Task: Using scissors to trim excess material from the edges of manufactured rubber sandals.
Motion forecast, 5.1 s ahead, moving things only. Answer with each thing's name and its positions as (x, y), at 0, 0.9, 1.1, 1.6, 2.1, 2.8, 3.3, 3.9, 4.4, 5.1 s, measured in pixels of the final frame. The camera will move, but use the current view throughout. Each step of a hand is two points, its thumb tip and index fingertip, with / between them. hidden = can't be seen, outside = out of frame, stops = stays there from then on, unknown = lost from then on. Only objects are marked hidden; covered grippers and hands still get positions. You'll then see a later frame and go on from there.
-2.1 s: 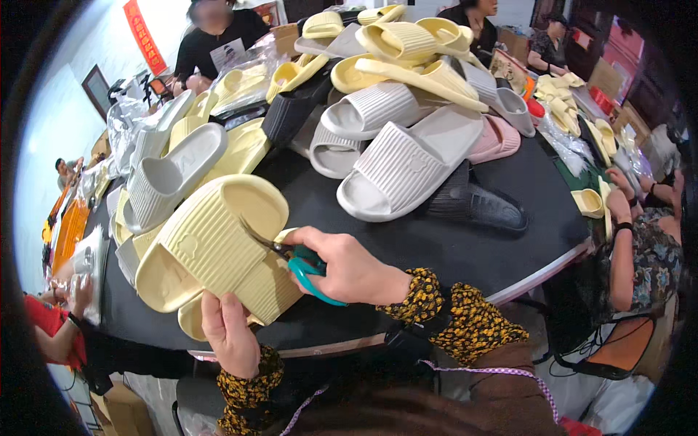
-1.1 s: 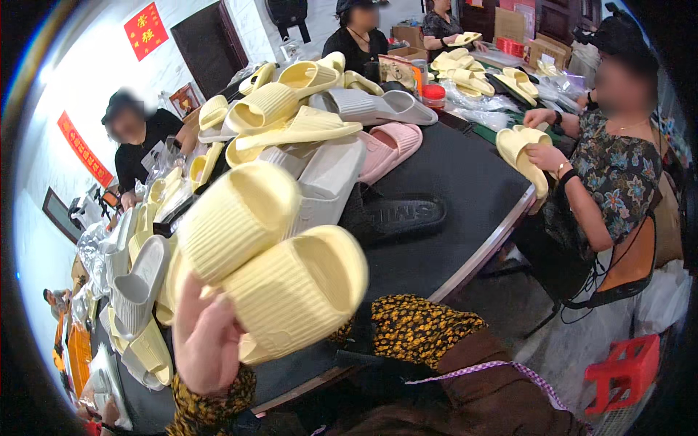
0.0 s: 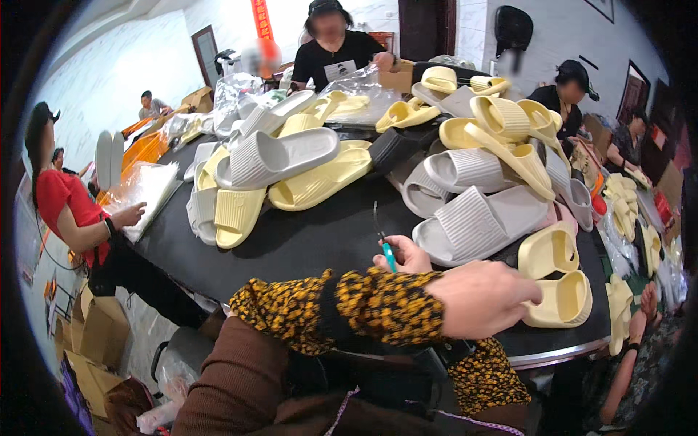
teal-handled scissors: (385, 246) (396, 225) (396, 226) (415, 228) (424, 231) (421, 236) (413, 235) (407, 238) (407, 237) (401, 248)
grey ribbed sandal: (278, 156) (287, 159) (309, 162) (377, 218) (371, 212) (388, 195) (388, 195) (388, 195) (360, 197) (306, 166)
grey ribbed sandal: hidden hidden hidden (281, 183) (281, 183) (281, 183) (322, 213) (333, 211) (335, 258) (328, 226)
left hand: (519, 310)/(531, 300) (237, 160)/(234, 155) (254, 161)/(256, 153) (325, 247)/(334, 218) (303, 254)/(312, 224) (339, 229)/(347, 208) (331, 208)/(339, 182) (354, 214)/(359, 197) (339, 244)/(338, 229) (302, 207)/(290, 188)
right hand: (372, 257)/(382, 242) (383, 232)/(380, 219) (385, 237)/(382, 222) (401, 240)/(400, 219) (410, 241)/(409, 220) (406, 242)/(409, 226) (403, 242)/(404, 227) (396, 246)/(399, 229) (395, 246)/(400, 226) (385, 258)/(396, 226)

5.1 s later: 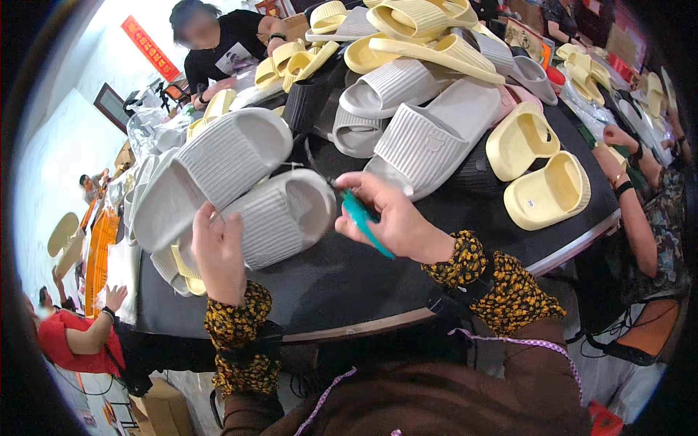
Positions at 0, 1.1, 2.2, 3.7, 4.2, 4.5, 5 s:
teal-handled scissors: (351, 207) (341, 222) (350, 201) hidden hidden hidden (354, 204)
grey ribbed sandal: (213, 174) (225, 201) (262, 200) (421, 99) (493, 92) (485, 95) (482, 100)
grey ribbed sandal: (265, 221) (289, 221) (305, 259) (459, 188) (537, 154) (525, 163) (496, 171)
left hand: (234, 215)/(217, 201) (254, 234)/(231, 217) (280, 265)/(258, 237) (422, 173)/(403, 121) (531, 148)/(514, 101) (519, 180)/(513, 123) (476, 265)/(494, 215)
right hand: (339, 225)/(336, 186) (341, 235)/(339, 210) (341, 216)/(345, 188) (357, 198)/(350, 190) (331, 206)/(326, 208) (329, 207)/(325, 215) (343, 218)/(345, 197)

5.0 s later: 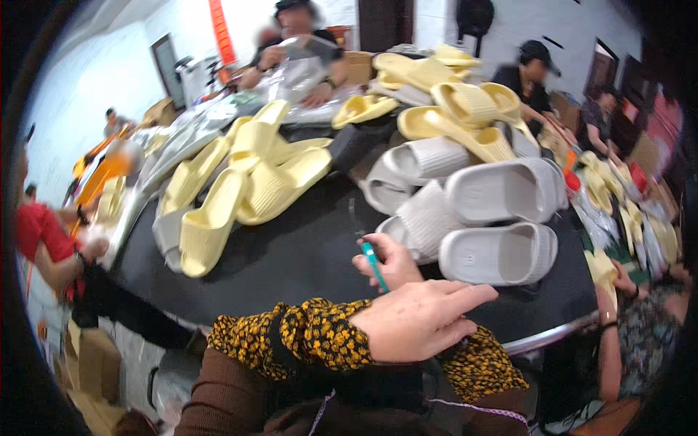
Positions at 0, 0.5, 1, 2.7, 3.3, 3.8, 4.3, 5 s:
yellow ribbed sandal: (211, 223) (214, 216) (227, 218) (299, 216) (299, 216) (301, 221) stops
yellow ribbed sandal: (194, 177) (194, 177) (194, 177) (239, 214) (255, 232) (261, 253) (258, 245) (271, 276)
left hand: (465, 325)/(489, 288) (224, 223)/(221, 207) (196, 227)/(194, 218) (248, 228)/(244, 207) (254, 233)/(255, 220) (303, 218)/(302, 191) (288, 229)/(283, 215) (283, 254)/(283, 225)

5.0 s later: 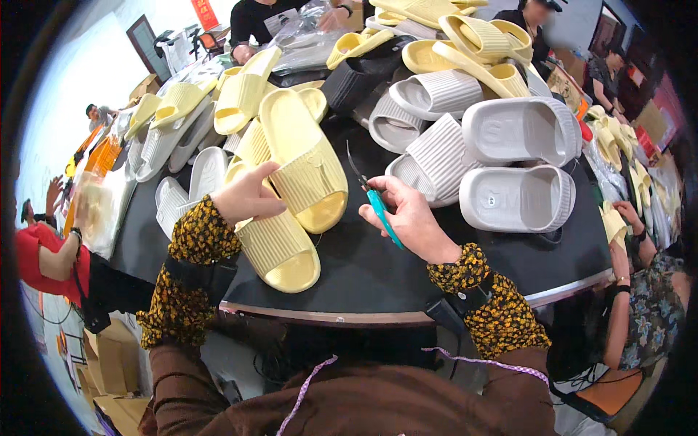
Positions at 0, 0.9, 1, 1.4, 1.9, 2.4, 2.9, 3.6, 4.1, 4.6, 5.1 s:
teal-handled scissors: (372, 196) (367, 200) (369, 197) (367, 199) (364, 202) (364, 203) (366, 202) (377, 187) (386, 185) (398, 183) (408, 181)
yellow ribbed sandal: (303, 161) (223, 151) (224, 153) (231, 162) (267, 165) (276, 161) (283, 153) (245, 153) (249, 162) (249, 169) (243, 159)
yellow ribbed sandal: (272, 231) (306, 156) (308, 149) (310, 176) (320, 205) (329, 208) (328, 208) (312, 184) (320, 186) (320, 195) (320, 189)
left hand: (283, 205)/(280, 173) (269, 167)/(249, 147) (271, 170)/(251, 155) (273, 185)/(251, 169) (288, 199)/(269, 178) (301, 205)/(288, 185) (310, 206)/(292, 183) (272, 193)/(250, 161) (276, 197)/(259, 166) (293, 197)/(274, 168) (284, 195)/(262, 161)
right hand: (362, 208)/(366, 188) (359, 221)/(365, 186) (362, 217)/(369, 182) (364, 216)/(370, 186) (366, 215)/(367, 191) (362, 220)/(367, 186) (360, 212)/(365, 182) (363, 193)/(373, 169) (370, 195)/(379, 174) (382, 188)/(388, 169) (389, 183)/(394, 166)

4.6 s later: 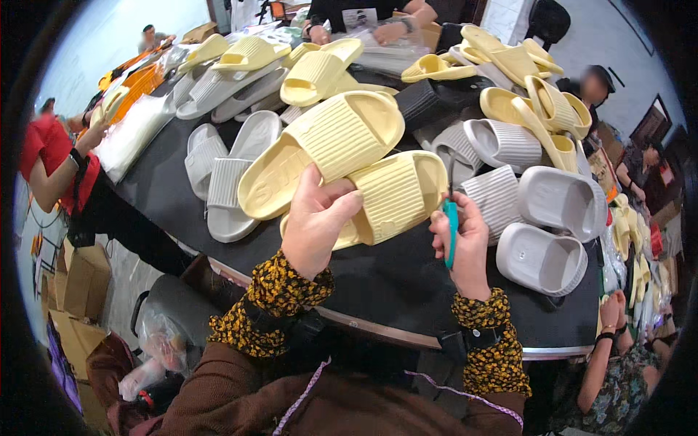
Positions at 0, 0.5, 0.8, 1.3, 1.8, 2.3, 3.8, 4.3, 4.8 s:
teal-handled scissors: (449, 213) (457, 213) (448, 230) (430, 240) (430, 227) (429, 214) (398, 219) (408, 210) (484, 184)
yellow ribbed sandal: (324, 150) (324, 138) (324, 129) (446, 93) (539, 117) (546, 279) stops
yellow ribbed sandal: (380, 201) (383, 195) (385, 198) (501, 184) (590, 188) (583, 293) stops
grey ribbed sandal: (238, 180) (238, 180) (238, 180) (238, 180) (238, 180) (238, 180) (238, 180) (317, 216) (411, 141)
grey ribbed sandal: (204, 160) (204, 160) (204, 160) (204, 160) (204, 160) (204, 160) (228, 234) (266, 259) (391, 221)
left hand: (359, 194)/(344, 158) (353, 189)/(337, 146) (354, 188)/(339, 139) (505, 142)/(510, 108) (598, 155)/(588, 126) (328, 151)/(340, 128) (227, 214)/(236, 200) (271, 224)/(282, 210) (363, 198)/(358, 166)
right hand: (435, 212)/(442, 197) (442, 210)/(447, 196) (439, 212)/(443, 197) (435, 215)/(436, 204) (427, 220)/(423, 204) (419, 221)/(426, 207) (384, 231)/(388, 215) (394, 225)/(399, 204) (468, 190)/(472, 169)

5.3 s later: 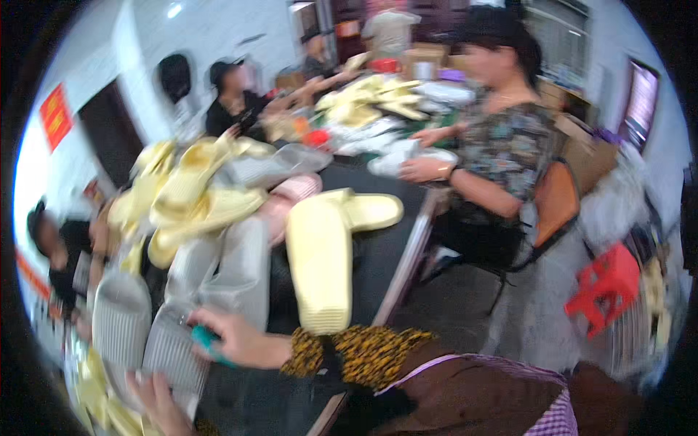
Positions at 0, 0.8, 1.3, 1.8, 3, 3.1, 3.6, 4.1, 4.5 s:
teal-handled scissors: (204, 338) (208, 333) (207, 340) (213, 344) (224, 369) (223, 368) (221, 365) (215, 354) (214, 350)
grey ribbed sandal: (120, 325) (129, 319) (129, 320) (127, 341) (126, 372) (125, 370) (134, 370) (146, 364) (148, 365)
grey ribbed sandal: (174, 360) (180, 338) (179, 341) (177, 360) (172, 389) (171, 388) (180, 391) (192, 393) (195, 394)
left hand: (160, 379)/(139, 365) (164, 362)/(151, 349) (149, 357)/(139, 346) (162, 373)/(141, 359) (158, 389)/(141, 376) (158, 389)/(141, 375) (165, 388)/(147, 374) (181, 388)/(161, 371) (186, 390)/(167, 371)
right hand: (199, 348)/(191, 320) (208, 345)/(201, 322) (209, 347)/(199, 327) (213, 356)/(204, 331) (232, 378)/(219, 359) (231, 379)/(217, 358) (225, 378)/(213, 355) (221, 368)/(210, 342) (221, 364)/(211, 338)

